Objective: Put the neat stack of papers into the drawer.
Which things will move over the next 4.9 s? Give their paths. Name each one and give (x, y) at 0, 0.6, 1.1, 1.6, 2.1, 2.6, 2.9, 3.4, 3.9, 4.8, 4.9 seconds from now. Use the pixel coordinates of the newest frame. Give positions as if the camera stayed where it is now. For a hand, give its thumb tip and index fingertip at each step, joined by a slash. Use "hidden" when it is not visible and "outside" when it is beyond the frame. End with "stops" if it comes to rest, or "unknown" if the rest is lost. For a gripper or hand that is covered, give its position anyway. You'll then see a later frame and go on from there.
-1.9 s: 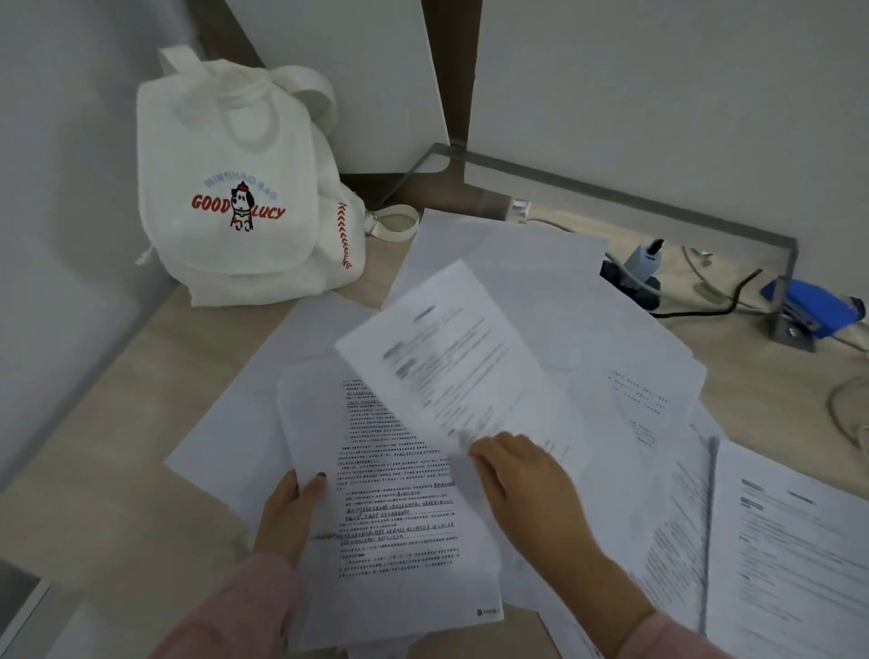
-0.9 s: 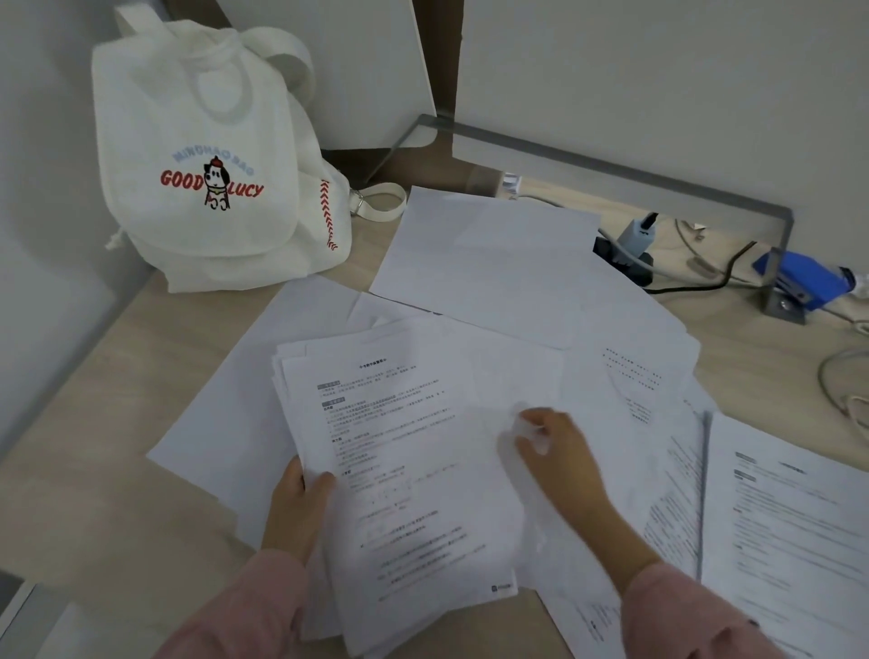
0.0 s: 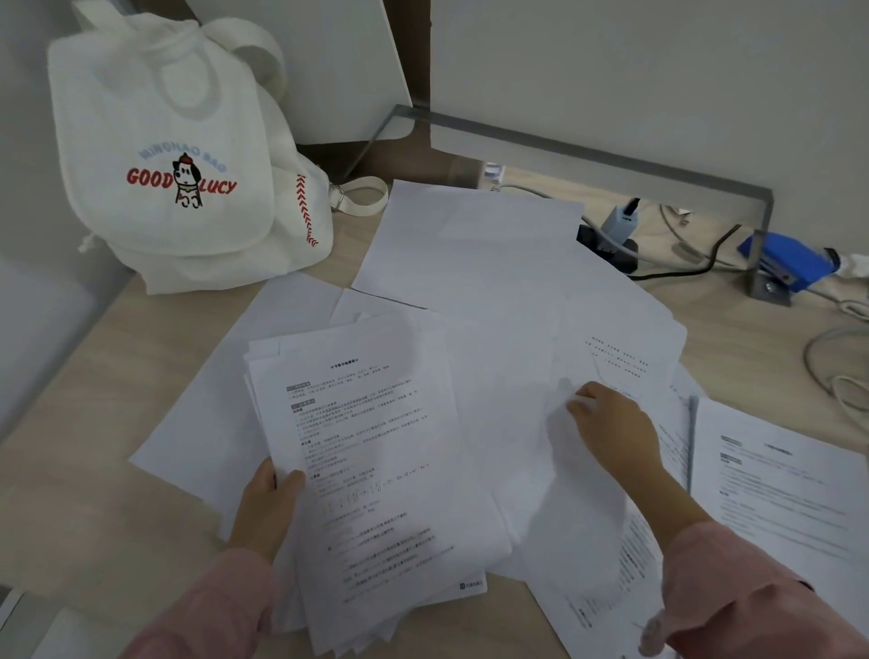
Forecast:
stack of printed papers: (373, 476) (384, 480) (380, 501) (405, 461) (438, 300) (473, 369) (472, 346) (527, 375) (775, 513) (807, 564) (795, 535)
printed paper sheet: (373, 473) (384, 472) (373, 514) hidden hidden hidden hidden hidden hidden hidden hidden
printed paper sheet: (570, 489) (740, 305) (468, 430) (404, 468) hidden hidden hidden hidden hidden hidden hidden
left hand: (302, 473)/(310, 461) (319, 477)/(326, 457) (335, 474)/(343, 460) (357, 456)/(351, 416) (352, 365)/(343, 335) (361, 383)/(370, 361) (380, 378)/(383, 368) (441, 380)/(447, 357) (671, 467)/(677, 493) (719, 530)/(732, 524) (704, 516)/(713, 502)
right hand: (579, 397)/(577, 407) (660, 326)/(645, 328) (456, 485)/(450, 496) (475, 447)/(483, 416) (560, 362)/(551, 317) (557, 380)/(556, 334) (550, 389)/(539, 358) (604, 402)/(590, 378) (857, 555)/(836, 560) (860, 599)/outside (864, 603)/outside

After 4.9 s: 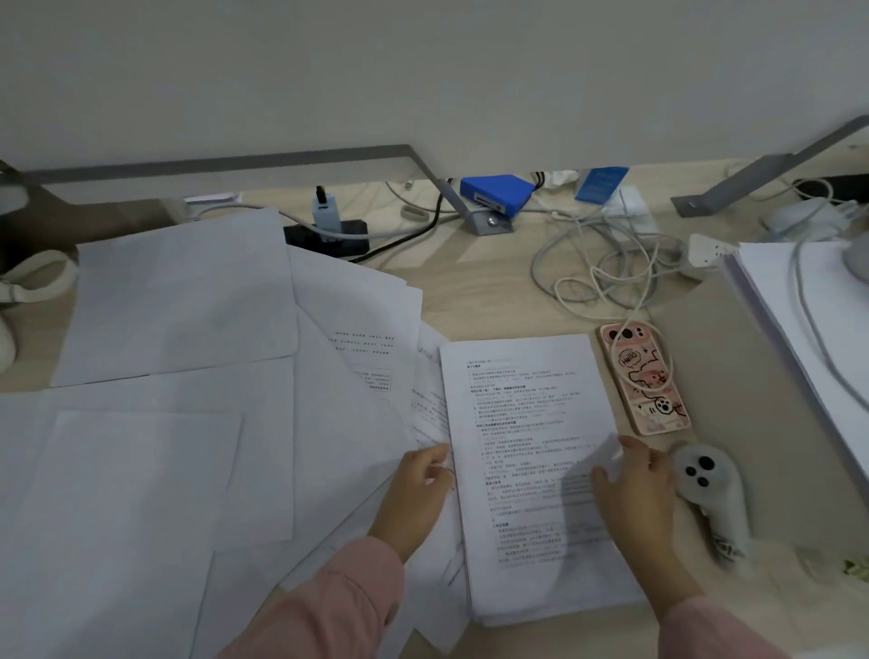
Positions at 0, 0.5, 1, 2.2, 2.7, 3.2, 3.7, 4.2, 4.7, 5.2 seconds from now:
printed paper sheet: (122, 530) (122, 530) (85, 573) (23, 583) (20, 576) (32, 562) (106, 555) (37, 548) hidden hidden
stack of printed papers: hidden (230, 438) (165, 459) (171, 441) (209, 469) (266, 460) (260, 462) (145, 493) (154, 507) (260, 485)
left hand: (449, 466)/(461, 447) (169, 534)/(169, 503) (195, 634)/(154, 591) outside/(12, 605) (18, 634)/(38, 634) (85, 517)/(92, 506) (125, 477)/(110, 425) (12, 515)/(39, 517) (57, 537)/(68, 525) (89, 569)/(44, 516)
right hand: (599, 473)/(623, 444) (324, 474)/(322, 448) (209, 528)/(205, 523) (283, 503)/(173, 508) (327, 488)/(294, 461) (356, 475)/(362, 444) (360, 491)/(340, 488) (267, 524)/(243, 531) (246, 498)/(250, 483) (316, 477)/(328, 461)

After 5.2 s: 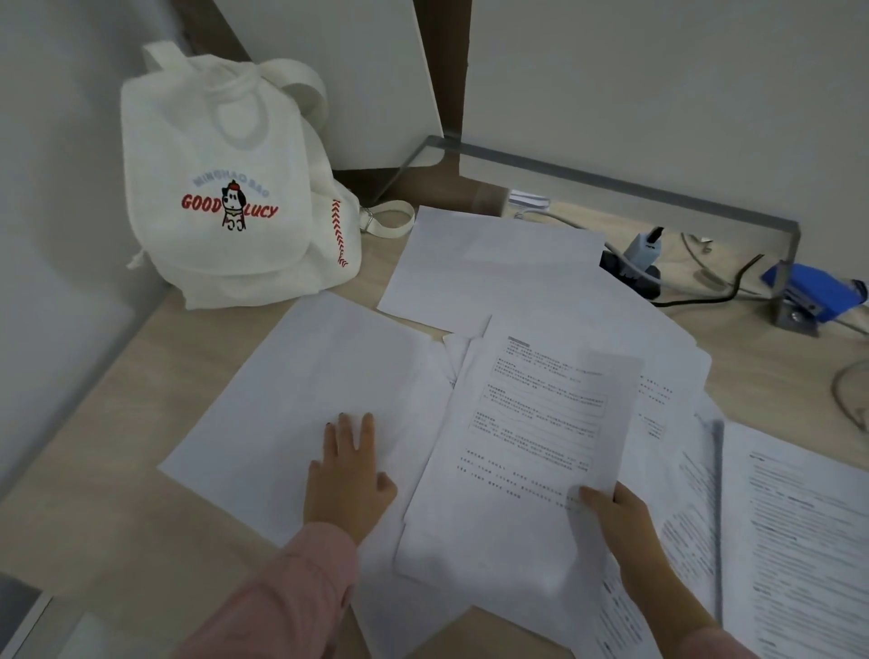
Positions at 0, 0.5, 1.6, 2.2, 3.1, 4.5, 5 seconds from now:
stack of printed papers: (523, 469) (518, 466) (534, 469) (506, 514) (527, 484) (539, 473) (534, 474)
printed paper sheet: (306, 414) (310, 414) (398, 423) (478, 411) (499, 448) (548, 462) (546, 468)
printed paper sheet: (401, 591) (401, 591) (401, 591) (401, 591) (401, 591) (374, 496) (366, 480)
left hand: (379, 468)/(360, 408) (328, 488)/(336, 453) (358, 458)/(363, 437) (475, 388)/(477, 362) (459, 353)/(456, 365) (324, 436)/(288, 392) (303, 435)/(308, 434)
right hand: (582, 489)/(581, 477) (575, 487)/(572, 476) (574, 494)/(565, 480) (580, 493)/(566, 489) (602, 484)/(581, 484) (611, 514)/(602, 513) (615, 509)/(610, 519)

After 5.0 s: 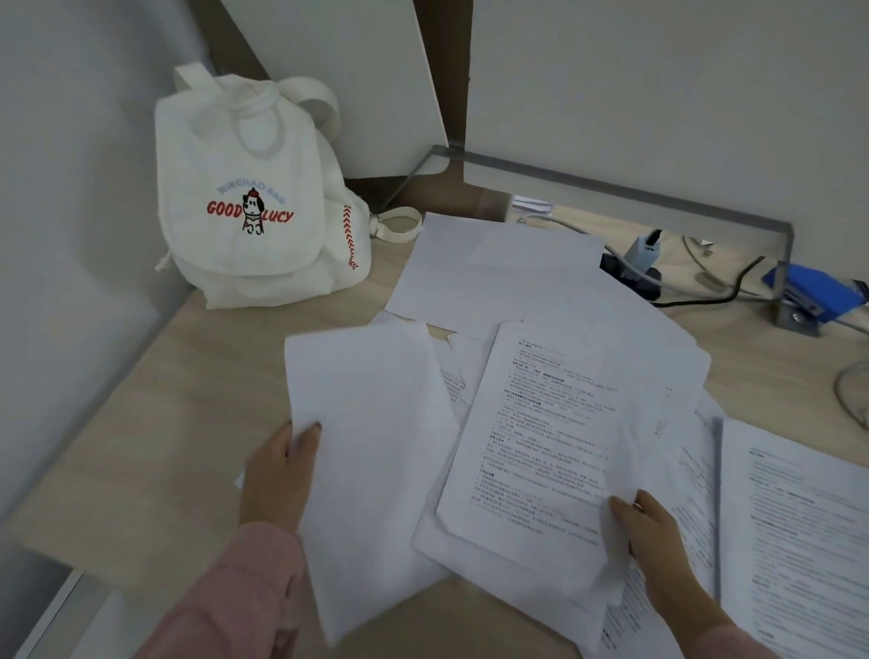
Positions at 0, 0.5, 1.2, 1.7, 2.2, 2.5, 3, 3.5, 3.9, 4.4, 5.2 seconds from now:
stack of printed papers: (536, 469) (535, 480) (542, 516) (547, 518) (541, 473) (551, 483) (526, 481) (546, 480) (542, 480) (541, 474) (552, 497)
printed paper sheet: (373, 462) (433, 401) (484, 460) (492, 477) (438, 432) (492, 477) (494, 477) (546, 484) (544, 483) (543, 479) (548, 504)
printed paper sheet: hidden (355, 414) (355, 414) (355, 414) (355, 414) (355, 414) (355, 414) (355, 414) (373, 446) (381, 433) (501, 360)
left hand: (315, 424)/(320, 424) (496, 417)/(503, 399) (525, 514)/(513, 438) (445, 422)/(433, 382) (474, 358)/(464, 367) (536, 453)/(576, 433) (447, 417)/(419, 393) (470, 389)/(468, 376) (359, 408)/(312, 379) (349, 367)/(350, 372) (496, 428)/(502, 417)
right hand: (614, 503)/(610, 512) (614, 501)/(606, 507) (618, 506)/(611, 509) (615, 499)/(602, 498) (623, 505)/(632, 520) (626, 483)/(600, 492) (620, 483)/(597, 491) (616, 496)/(602, 488) (611, 492)/(600, 496) (610, 492)/(601, 498) (614, 498)/(603, 499)

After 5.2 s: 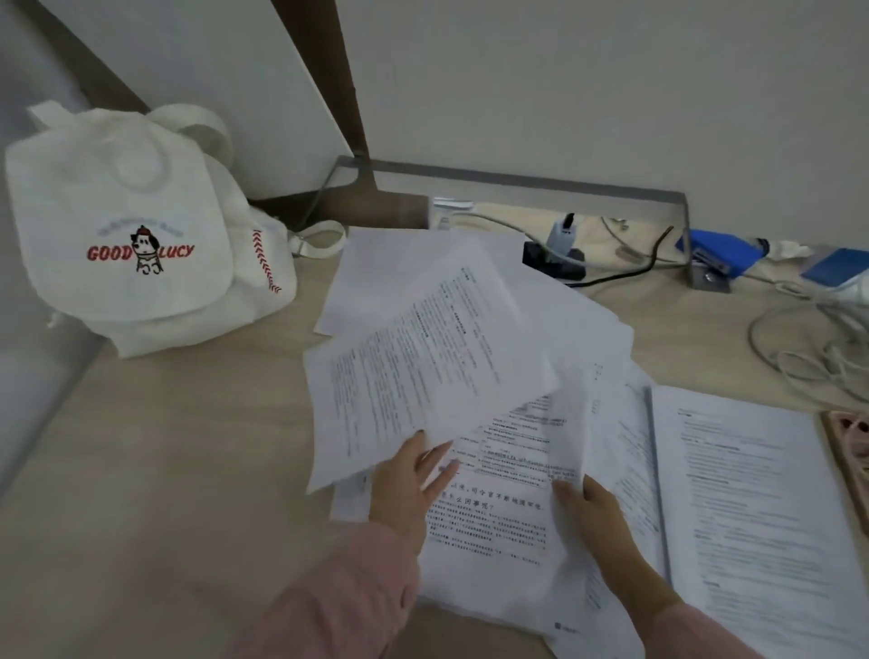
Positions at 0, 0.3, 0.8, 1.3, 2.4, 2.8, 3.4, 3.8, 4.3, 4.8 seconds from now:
stack of printed papers: (502, 489) (488, 521) (496, 519) (507, 514) (510, 393) (521, 406) (729, 490) (815, 534) (728, 459) (728, 459)
printed paper sheet: (502, 496) (491, 536) (487, 536) (499, 543) hidden hidden hidden hidden hidden hidden
printed paper sheet: (421, 367) (488, 420) (495, 421) (498, 434) hidden hidden hidden hidden hidden hidden
printed paper sheet: hidden hidden hidden hidden hidden hidden (460, 441) (460, 441) (460, 441) (487, 439)
left hand: (432, 434)/(438, 422) (489, 498)/(503, 529) (445, 372)/(440, 337) (434, 390)/(413, 376) (422, 397)/(410, 360) (441, 429)/(429, 403) (616, 465)/(622, 458) (691, 520)/(691, 503) (599, 481)/(586, 444) (525, 562)/(454, 494)
right hand: (559, 479)/(551, 482) (562, 479)/(551, 498) (561, 479)/(557, 508) (575, 487)/(556, 487) (572, 410)/(578, 374) (572, 427)/(567, 407) (771, 503)/(760, 494) (839, 550)/(835, 534) (763, 514)/(774, 478) (576, 463)/(576, 444)

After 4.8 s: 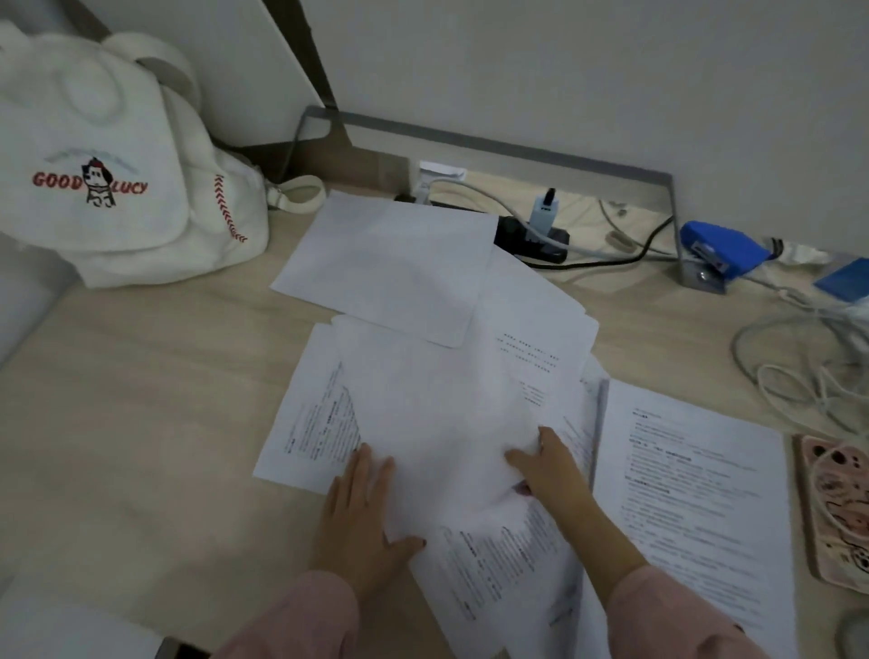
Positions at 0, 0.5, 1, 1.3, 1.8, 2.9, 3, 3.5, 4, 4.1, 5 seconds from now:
printed paper sheet: (434, 414) (399, 399) (303, 409) (279, 431) (301, 435) (285, 487) (292, 494) (246, 490) (284, 474) (282, 456) (330, 451)
printed paper sheet: (390, 265) (390, 265) (390, 265) (390, 265) (363, 283) (385, 426) (392, 433) (373, 466) (306, 468) (296, 451) (329, 444)
left hand: (429, 536)/(383, 461) (359, 456)/(368, 438) (207, 475)/(215, 464) (193, 511)/(154, 503) (204, 439)/(147, 411) (202, 454)/(212, 446) (205, 474)/(218, 457) (181, 450)/(196, 438) (182, 428)/(183, 405) (169, 405)/(169, 388) (249, 426)/(262, 418)
right hand: (504, 449)/(514, 430) (516, 402)/(492, 408) (460, 402)/(459, 399) (431, 366)/(434, 365) (401, 344)/(404, 349) (491, 432)/(483, 416) (488, 444)/(501, 420) (469, 404)/(456, 402) (327, 388)/(333, 331) (311, 387)/(319, 355) (522, 445)/(557, 436)

